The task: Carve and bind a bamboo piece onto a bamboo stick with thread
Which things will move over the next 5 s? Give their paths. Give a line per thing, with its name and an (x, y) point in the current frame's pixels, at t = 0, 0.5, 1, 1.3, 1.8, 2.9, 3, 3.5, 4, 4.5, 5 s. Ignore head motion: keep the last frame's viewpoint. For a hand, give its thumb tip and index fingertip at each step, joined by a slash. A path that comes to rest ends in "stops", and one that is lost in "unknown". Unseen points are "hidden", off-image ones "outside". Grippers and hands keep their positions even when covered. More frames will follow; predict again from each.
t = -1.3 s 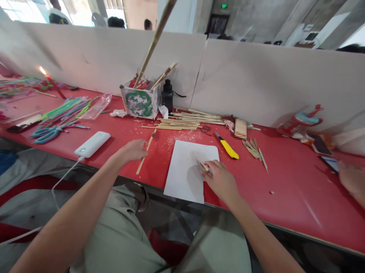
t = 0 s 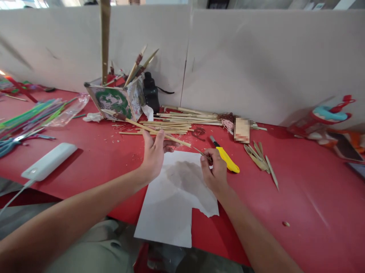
left hand: (165, 129)/(156, 132) (158, 133)/(152, 129) (159, 132)/(153, 129) (159, 133)/(152, 128) (181, 145)/(162, 131) (182, 150)/(165, 136) (182, 150)/(166, 136) (183, 150)/(168, 136) stops
right hand: (202, 156)/(202, 156) (201, 159)/(198, 154) (199, 161)/(194, 154) stops

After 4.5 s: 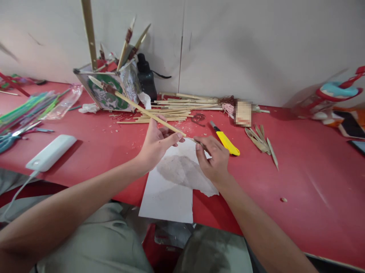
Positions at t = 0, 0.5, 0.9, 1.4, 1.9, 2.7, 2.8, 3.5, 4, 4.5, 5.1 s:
bamboo stick with thread-bound spear tip: (141, 109) (142, 111) (144, 113) (143, 110) (119, 108) (139, 118) (138, 118) (138, 119) (121, 128) (128, 128) (155, 125)
left hand: (184, 134)/(166, 122) (183, 132)/(166, 123) (183, 133)/(167, 124) (185, 134)/(167, 123) (187, 138)/(170, 129) (184, 131)/(180, 139) (185, 132)/(181, 140) (188, 135)/(184, 141) (187, 138)/(182, 141) (188, 140)/(182, 142) (182, 132)/(185, 139)

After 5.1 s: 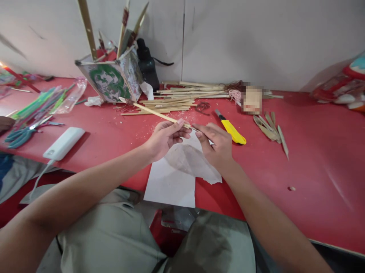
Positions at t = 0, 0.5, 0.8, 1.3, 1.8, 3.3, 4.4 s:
bamboo stick with thread-bound spear tip: (156, 113) (153, 117) (151, 127) (169, 110) (181, 100) (176, 100) (156, 95)
small pointed bamboo piece: (195, 129) (197, 134) (195, 136) stops
yellow and black utility knife: (231, 129) (231, 129) (222, 125) (228, 125) (226, 121) (217, 123) (208, 136)
left hand: (184, 119)/(187, 127) (174, 116)/(178, 127) (171, 128)/(173, 133) (189, 121)/(189, 116) (201, 109)/(198, 110) (197, 105)/(198, 107) (196, 104)/(193, 109)
right hand: (196, 133)/(191, 126) (194, 134)/(193, 127) (213, 123)/(213, 115) (225, 128)/(228, 121) (225, 123)/(221, 116) (216, 125)/(212, 119) (207, 123)/(205, 116)

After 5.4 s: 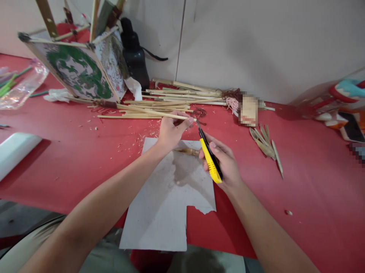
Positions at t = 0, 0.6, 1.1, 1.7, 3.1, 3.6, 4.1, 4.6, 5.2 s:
bamboo stick with thread-bound spear tip: (143, 111) (146, 102) (143, 102) (146, 107) (149, 98) (159, 106) (155, 102) (135, 111) (141, 136)
yellow and black utility knife: (211, 157) (215, 156) (217, 156) (218, 158) (223, 160) (225, 160) (222, 159) (218, 158) (213, 157)
left hand: (194, 118)/(190, 120) (192, 121)/(190, 123) (192, 118)/(188, 120) (188, 111)/(185, 115) (189, 117)/(183, 118) (187, 118)/(183, 121) (189, 119)/(184, 121) (193, 123)/(186, 124) (194, 123)/(192, 131)
right hand: (209, 141)/(201, 133) (211, 141)/(202, 136) (212, 140)/(204, 139) (214, 142)/(202, 136) (215, 145)/(204, 140) (217, 145)/(204, 139) (215, 144)/(204, 140) (212, 143)/(201, 136) (209, 143)/(202, 133)

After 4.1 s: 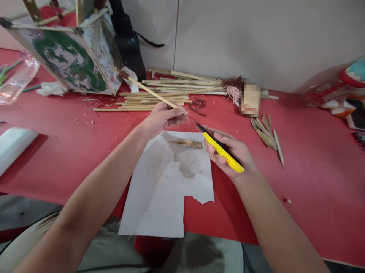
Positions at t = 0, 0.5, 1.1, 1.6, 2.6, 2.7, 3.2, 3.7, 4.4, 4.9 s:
bamboo stick with thread-bound spear tip: (151, 92) (130, 102) (138, 128) (144, 129) (172, 111) (172, 111) (172, 113) (172, 108) (179, 94) (154, 87)
yellow and black utility knife: (221, 149) (217, 148) (212, 148) (213, 148) (218, 143) (218, 143) (217, 144) (217, 142) (219, 143) (203, 158)
left hand: (187, 109)/(183, 111) (192, 113)/(184, 114) (192, 113)/(190, 122) (197, 116)/(194, 120) (155, 85)/(156, 106) (155, 88)/(157, 107) (157, 91)/(158, 108) (157, 82)/(157, 101) (173, 87)/(176, 88) (182, 69)/(176, 96)
right hand: (214, 134)/(203, 130) (211, 133)/(200, 126) (208, 133)/(202, 123) (209, 132)/(203, 121) (216, 131)/(213, 128) (215, 132)/(213, 128) (213, 133)/(211, 129) (209, 131)/(211, 129) (212, 132)/(213, 128) (194, 150)/(191, 149)

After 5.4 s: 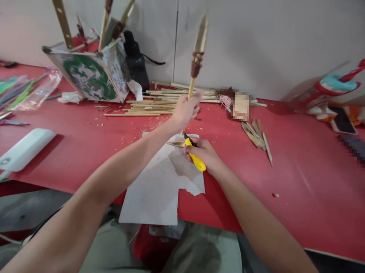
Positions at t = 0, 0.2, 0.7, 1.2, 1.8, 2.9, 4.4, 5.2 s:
bamboo stick with thread-bound spear tip: (192, 85) (193, 87) (196, 88) (211, 99) (230, 112) (167, 117) (166, 135) (227, 61)
yellow and black utility knife: (194, 155) (195, 156) (196, 156) (198, 153) (200, 148) (232, 160) (209, 154) (204, 160)
right hand: (184, 149)/(186, 148) (185, 149)/(187, 148) (185, 149)/(187, 148) (188, 144)/(190, 144) (193, 139)/(189, 137) (226, 134)/(218, 148) (201, 138)/(203, 148) (194, 143)/(205, 140)

